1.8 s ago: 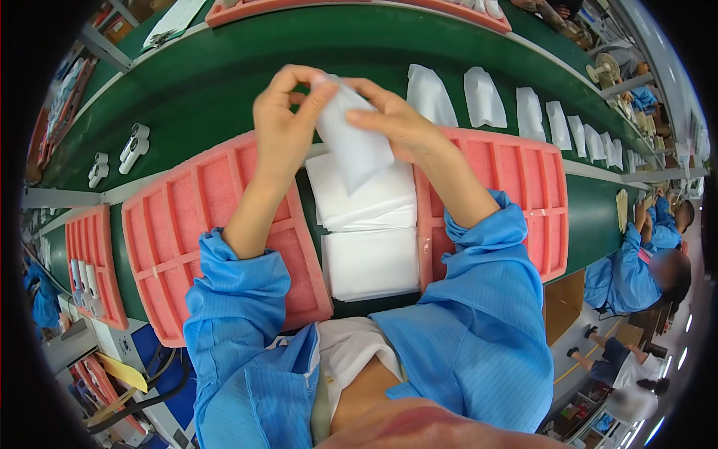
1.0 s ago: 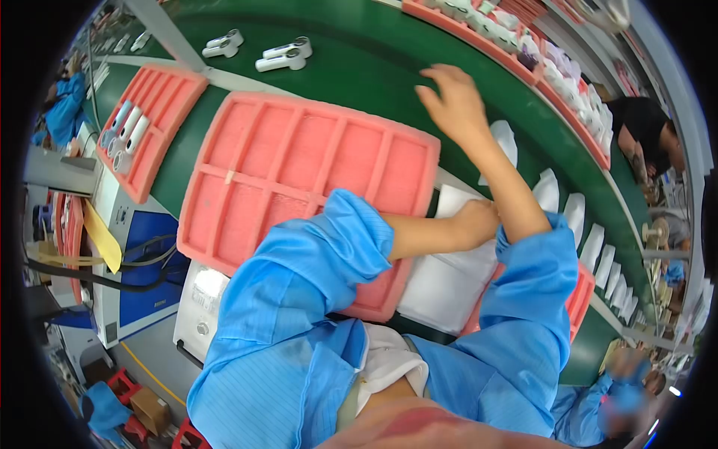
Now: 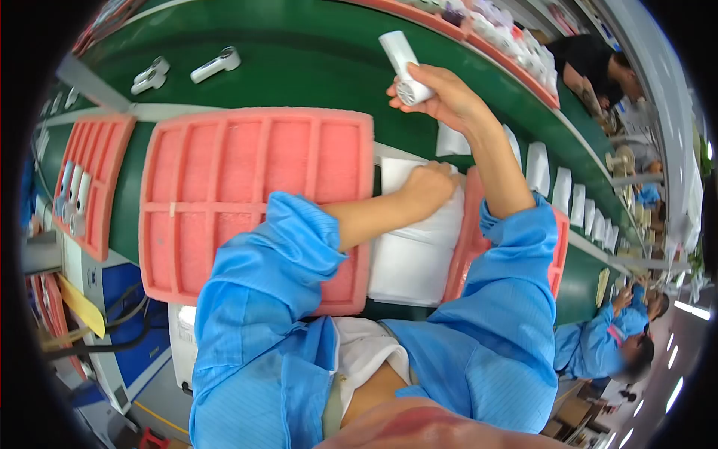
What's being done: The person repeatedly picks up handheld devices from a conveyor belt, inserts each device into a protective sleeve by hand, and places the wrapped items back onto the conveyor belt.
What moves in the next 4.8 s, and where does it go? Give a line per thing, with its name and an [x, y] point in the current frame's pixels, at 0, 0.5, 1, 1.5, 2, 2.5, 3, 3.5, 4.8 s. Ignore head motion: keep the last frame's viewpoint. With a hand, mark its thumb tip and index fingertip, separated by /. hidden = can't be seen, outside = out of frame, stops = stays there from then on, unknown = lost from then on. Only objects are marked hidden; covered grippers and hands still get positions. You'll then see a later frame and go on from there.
white handheld fan: [404, 70] [507, 136] [480, 144] [479, 146] [462, 139] [449, 111] [453, 137] hidden hidden
white protective sleeve: [424, 196] [450, 141] [449, 87] [460, 114] [428, 100] [473, 143] [463, 152] [433, 115] [494, 120]
white handheld fan: [215, 65] [215, 65] [215, 65] [215, 65] [215, 65] [215, 65] [215, 65] [215, 65] [482, 128]
left hand: [448, 194]/[449, 184] [455, 134]/[449, 130] [463, 121]/[465, 117] [454, 140]/[483, 116] [423, 128]/[449, 113] [472, 149]/[468, 119] [461, 105]/[452, 107] [458, 187]/[454, 172] [455, 198]/[449, 180]
right hand: [406, 67]/[392, 78] [521, 130]/[501, 118] [489, 132]/[469, 116] [498, 119]/[483, 123] [454, 148]/[463, 112] [513, 115]/[473, 91] [464, 134]/[454, 103] [435, 91]/[436, 90] [479, 121]/[464, 120]

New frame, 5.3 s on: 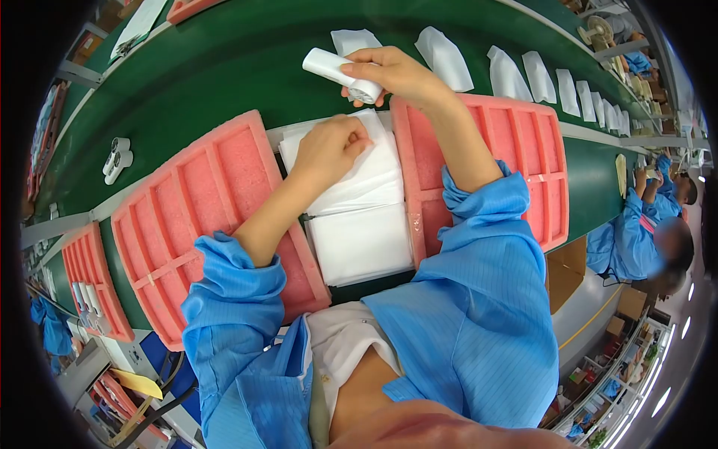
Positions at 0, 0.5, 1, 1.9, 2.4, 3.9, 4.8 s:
white handheld fan: [342, 74] [305, 95] [331, 67] [276, 110] hidden hidden hidden
white protective sleeve: [365, 163] [321, 77] [311, 67] [314, 114] [385, 66] stops
white handheld fan: [116, 153] [116, 153] [116, 153] [116, 153] [116, 153] [116, 153] [199, 101]
left hand: [361, 141]/[357, 136] [317, 84]/[314, 78] [351, 103]/[343, 90] [260, 55]/[254, 59] [334, 124]/[324, 125] [381, 178]/[375, 151] [375, 160]/[371, 153]
right hand: [344, 67]/[338, 72] [357, 72]/[331, 73] [350, 70]/[363, 49] [300, 100]/[294, 74] [333, 90]/[335, 76] [315, 138]/[312, 129] [210, 92]/[221, 97]

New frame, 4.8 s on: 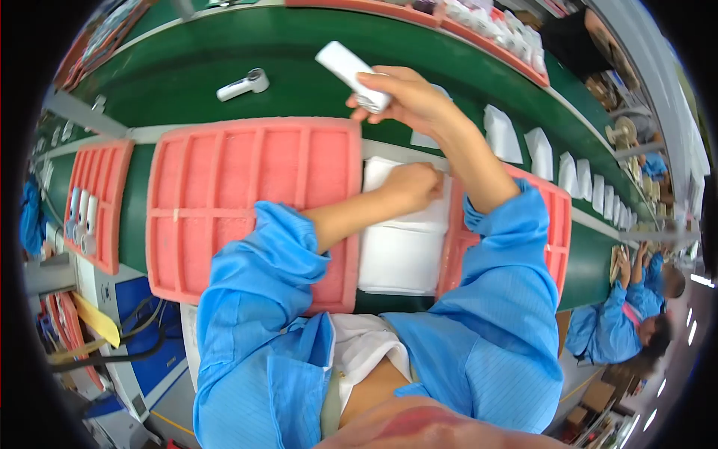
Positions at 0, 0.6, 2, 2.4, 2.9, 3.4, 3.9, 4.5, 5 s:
white handheld fan: [353, 76] [469, 124] [442, 104] [434, 126] hidden hidden hidden hidden hidden
white protective sleeve: [398, 185] [408, 135] [432, 141] [426, 137] [448, 110] stops
white handheld fan: [242, 85] [242, 85] [242, 85] [242, 85] [242, 85] [327, 70] [500, 118] [482, 134] [479, 119]
white protective sleeve: hidden hidden hidden hidden [388, 185] [388, 185] [425, 177] [416, 100] [461, 143]
left hand: [437, 192]/[435, 185] [427, 113]/[425, 106] [447, 118]/[437, 89] [420, 85]/[410, 72] [438, 198]/[436, 178] [437, 191]/[439, 180] [439, 153]/[432, 152] [452, 140]/[447, 128] [453, 139]/[448, 95]
right hand: [358, 76]/[351, 85] [478, 119]/[449, 106] [479, 97]/[439, 78] [418, 123]/[414, 99] [338, 75]/[340, 55] [323, 76]/[326, 81] [483, 112]/[469, 105] [453, 134]/[452, 123] [487, 97]/[458, 87]

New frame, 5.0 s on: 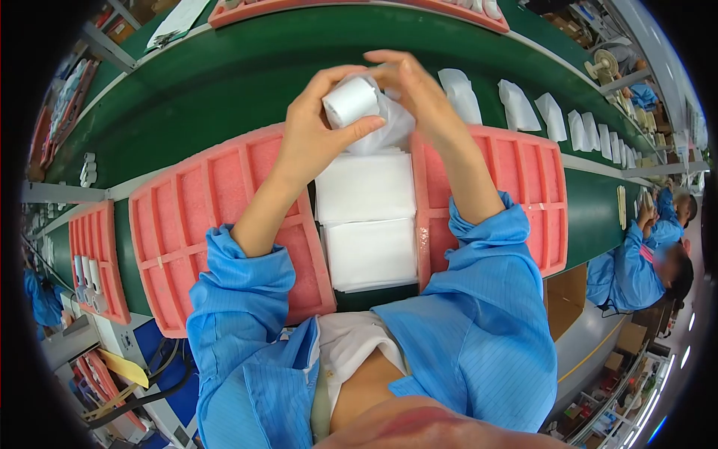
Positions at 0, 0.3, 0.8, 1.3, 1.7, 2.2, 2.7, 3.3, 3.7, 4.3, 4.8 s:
white protective sleeve: [381, 126] [361, 138] [376, 134] [360, 119] [382, 96] stops
left hand: [378, 122]/[359, 74] [358, 99]/[346, 79] [350, 99]/[345, 85] [325, 73]/[319, 71] [399, 162]/[396, 154] [406, 190]/[401, 185] [403, 188]/[399, 184] [404, 188]/[401, 183] [404, 189]/[401, 185] [410, 199]/[409, 182] [407, 202]/[404, 183]
right hand: [400, 61]/[372, 60] [360, 114]/[348, 62] [356, 123]/[360, 60] [332, 105]/[334, 82] [351, 51]/[357, 28] [573, 261]/[610, 251] [559, 299]/[619, 270] [584, 293]/[620, 261] [586, 295]/[626, 261] [351, 120]/[334, 119] [334, 148]/[333, 144]

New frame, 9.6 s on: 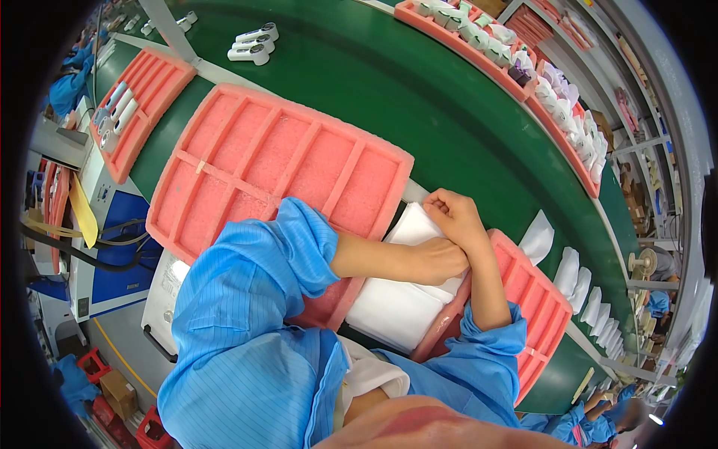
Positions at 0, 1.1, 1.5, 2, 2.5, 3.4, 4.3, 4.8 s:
white handheld fan: [248, 54] [248, 54] [248, 54] [242, 65] [307, 70] [528, 214] [505, 208] [511, 213]
white protective sleeve: hidden hidden hidden hidden hidden [478, 203] [473, 213] [486, 222]
left hand: [455, 273]/[463, 262] [459, 270]/[469, 264] [453, 270]/[463, 266] [453, 278]/[458, 276] [456, 277]/[462, 273] [485, 182]/[478, 177] [483, 225]/[503, 180] [496, 194]/[495, 176]
right hand: [428, 208]/[429, 204] [410, 200]/[390, 186] [408, 218]/[395, 210] [264, 65]/[269, 51] [316, 74]/[322, 75] [527, 206]/[512, 183] [538, 196]/[520, 193] [471, 223]/[502, 156]

